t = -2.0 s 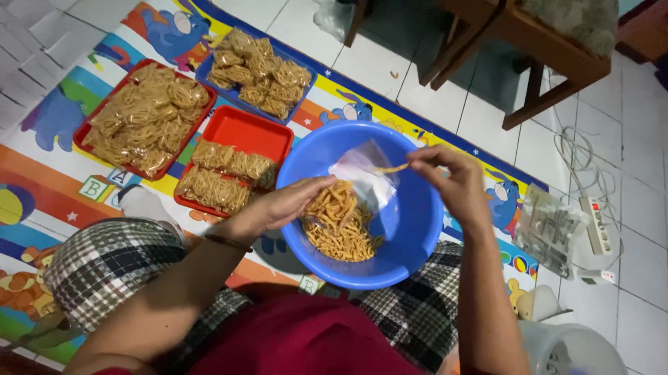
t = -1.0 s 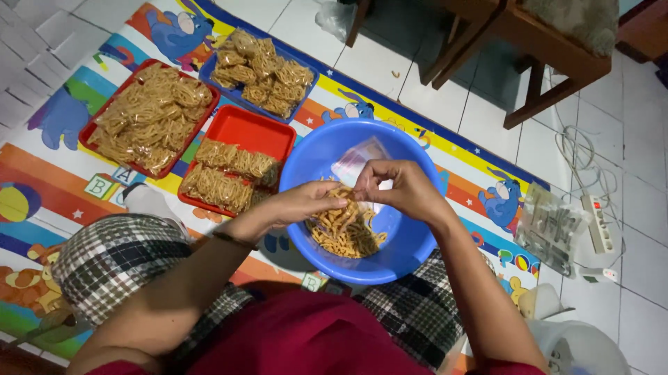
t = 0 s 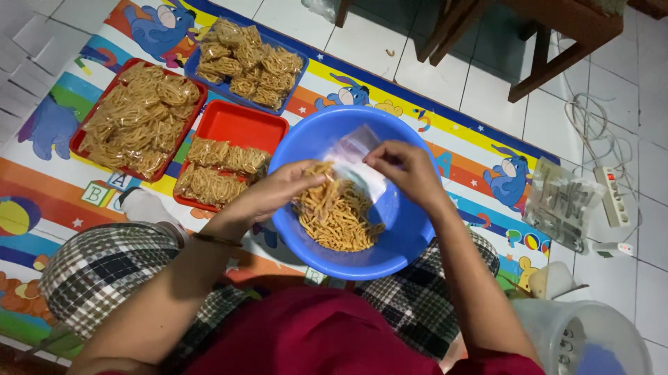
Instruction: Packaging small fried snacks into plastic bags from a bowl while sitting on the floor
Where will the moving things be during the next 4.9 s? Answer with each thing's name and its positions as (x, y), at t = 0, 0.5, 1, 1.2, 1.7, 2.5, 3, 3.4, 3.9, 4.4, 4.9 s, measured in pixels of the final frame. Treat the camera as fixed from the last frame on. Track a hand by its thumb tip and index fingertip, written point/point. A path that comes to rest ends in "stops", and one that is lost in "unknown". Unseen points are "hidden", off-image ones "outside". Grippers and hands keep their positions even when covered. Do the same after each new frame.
clear plastic bag of snack sticks: (319, 191) (313, 188) (319, 183) (316, 185) (315, 183) (323, 187) (327, 193) (329, 200) (330, 208) (333, 211) (336, 206)
fried snack stick: hidden hidden hidden hidden hidden hidden (383, 161) (357, 175) (385, 155) (345, 195) hidden
left hand: (321, 177)/(328, 168) (311, 159)/(331, 166) (314, 160)/(330, 163) (309, 160)/(328, 162) (313, 155)/(332, 158) (318, 159)/(335, 162) (326, 167)/(341, 171) (325, 177)/(339, 181) (329, 183)/(340, 183) (346, 208)/(347, 189) (343, 197)/(347, 178)
right hand: (369, 168)/(367, 163) (360, 196)/(355, 177) (341, 206)/(346, 191) (334, 215)/(337, 209) (337, 217)/(339, 213) (361, 221)/(356, 213) (395, 148)/(413, 135) (370, 157)/(385, 136) (397, 142)/(414, 123) (353, 191)/(357, 150) (353, 202)/(361, 152)

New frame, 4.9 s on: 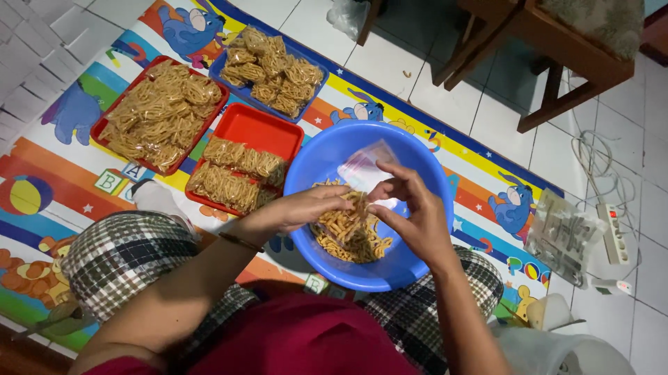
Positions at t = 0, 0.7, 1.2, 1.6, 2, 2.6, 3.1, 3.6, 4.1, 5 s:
clear plastic bag of snack sticks: (349, 214) (341, 215) (348, 211) (334, 194) (333, 195) (332, 187) (332, 189) (341, 207) (341, 213) (341, 217)
fried snack stick: hidden hidden hidden hidden hidden hidden hidden (392, 161) (373, 195) (359, 197)
left hand: (359, 204)/(360, 188) (351, 199)/(359, 204) (344, 215)/(352, 193) (341, 193)/(346, 185) (326, 161)/(348, 176) (328, 160)/(345, 174) (329, 159)/(335, 168) (341, 175)/(353, 180) (354, 180)/(361, 188) (348, 198)/(356, 203)
right hand: (369, 209)/(380, 162) (368, 221)/(355, 186) (410, 163)/(413, 143) (373, 214)/(367, 206) (375, 216)/(375, 213) (370, 217)/(373, 214) (378, 214)/(374, 206) (408, 157)/(408, 140) (387, 183)/(379, 165) (367, 199)/(363, 171)

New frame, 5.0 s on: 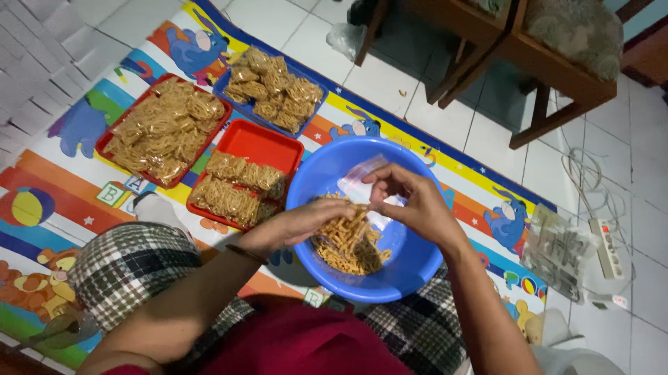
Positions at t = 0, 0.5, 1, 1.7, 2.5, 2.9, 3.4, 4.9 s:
clear plastic bag of snack sticks: (343, 227) (352, 224) (357, 222) (350, 217) (341, 201) (344, 204) (350, 214) (348, 216)
fried snack stick: hidden hidden hidden hidden hidden (369, 214) (369, 180) hidden
left hand: (350, 209)/(358, 214) (353, 235)/(361, 219) (353, 229)/(363, 217) (357, 208)/(361, 198) (348, 203)/(347, 186) (351, 210)/(353, 190) (358, 225)/(361, 204) (355, 226)/(359, 208)
right hand: (369, 209)/(366, 183) (371, 212)/(368, 183) (373, 218)/(367, 193) (374, 202)/(374, 169) (363, 231)/(365, 223) (376, 220)/(370, 211) (379, 181)/(380, 178) (361, 201)/(364, 206)

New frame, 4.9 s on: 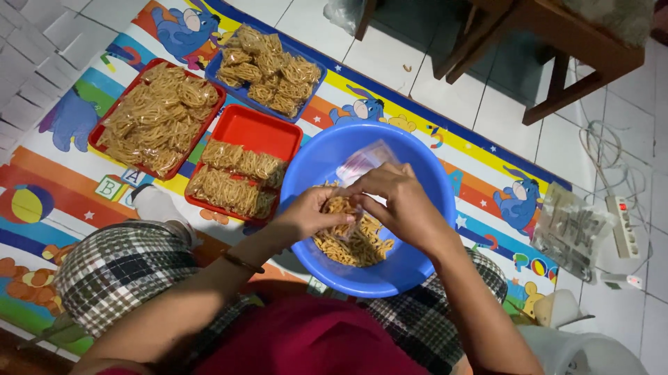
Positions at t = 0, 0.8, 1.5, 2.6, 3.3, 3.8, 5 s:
clear plastic bag of snack sticks: (340, 215) (326, 203) (327, 202) (343, 207) (341, 216) stops
left hand: (349, 222)/(354, 202) (334, 188)/(337, 177) (338, 215)/(340, 182) (349, 228)/(352, 193) (353, 228)/(360, 201) (355, 228)/(360, 198) (360, 219)/(363, 204)
right hand: (352, 201)/(355, 205) (436, 175)/(423, 108) (370, 217)/(368, 208) (371, 196)/(369, 192) (365, 214)/(371, 214) (364, 217)/(370, 218) (362, 219)/(358, 210)

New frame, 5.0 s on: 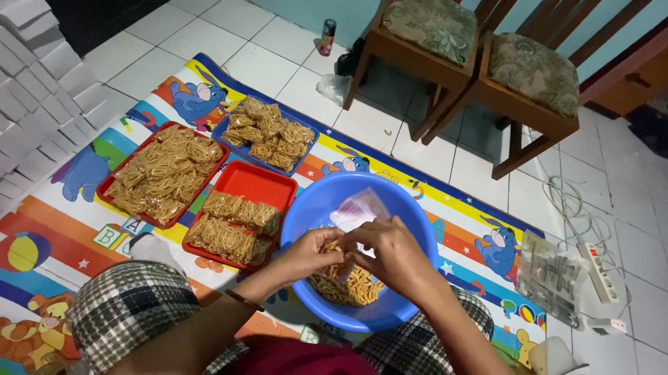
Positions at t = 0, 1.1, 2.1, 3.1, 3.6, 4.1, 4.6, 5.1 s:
clear plastic bag of snack sticks: (336, 258) (338, 267) (329, 261) (337, 286) (344, 326) (346, 327) (324, 342) (323, 346)
left hand: (350, 259)/(352, 246) (346, 261)/(352, 251) (338, 246)/(345, 245) (335, 273)/(344, 264) (352, 306)/(371, 297) (354, 305)/(362, 292) (333, 316)/(328, 312) (320, 328)/(323, 330)
right hand: (351, 255)/(348, 248) (354, 263)/(353, 264) (348, 242)/(356, 208) (357, 258)/(363, 256) (435, 267)/(436, 262) (493, 329)/(510, 307) (342, 319)/(337, 309) (356, 332)/(344, 330)

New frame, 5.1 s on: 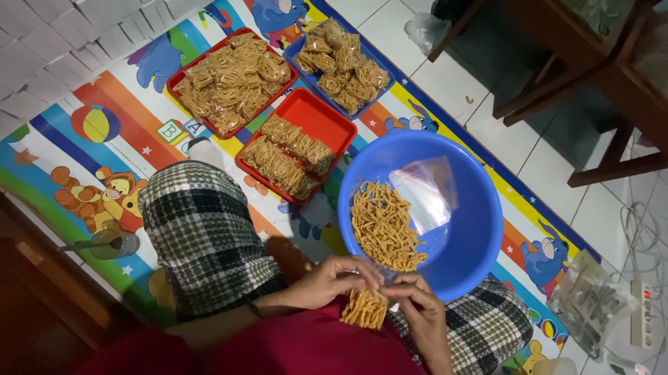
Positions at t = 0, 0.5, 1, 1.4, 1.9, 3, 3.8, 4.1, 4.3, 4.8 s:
clear plastic bag of snack sticks: (366, 303) (368, 299) (401, 255) (413, 199) (286, 133) hidden (279, 132) stops
empty clear plastic bag: hidden hidden hidden hidden hidden (418, 194) (416, 197) (398, 209) (389, 214) (400, 203)
left hand: (365, 285)/(370, 288) (362, 284)/(360, 277) (371, 241)/(384, 228) (393, 211)/(398, 189) (286, 139)/(276, 136) (297, 102)/(282, 94) (380, 173)/(392, 156) (404, 198)/(403, 170) (396, 198)/(399, 186) (396, 183)/(396, 184)
right hand: (394, 297)/(385, 292) (397, 310)/(389, 286) (384, 262)/(389, 236) (394, 211)/(420, 182) (460, 224)/(470, 206) (428, 203)/(433, 193) (440, 196)/(446, 192) (423, 202)/(431, 194) (409, 200)/(418, 188) (422, 195)/(431, 184)

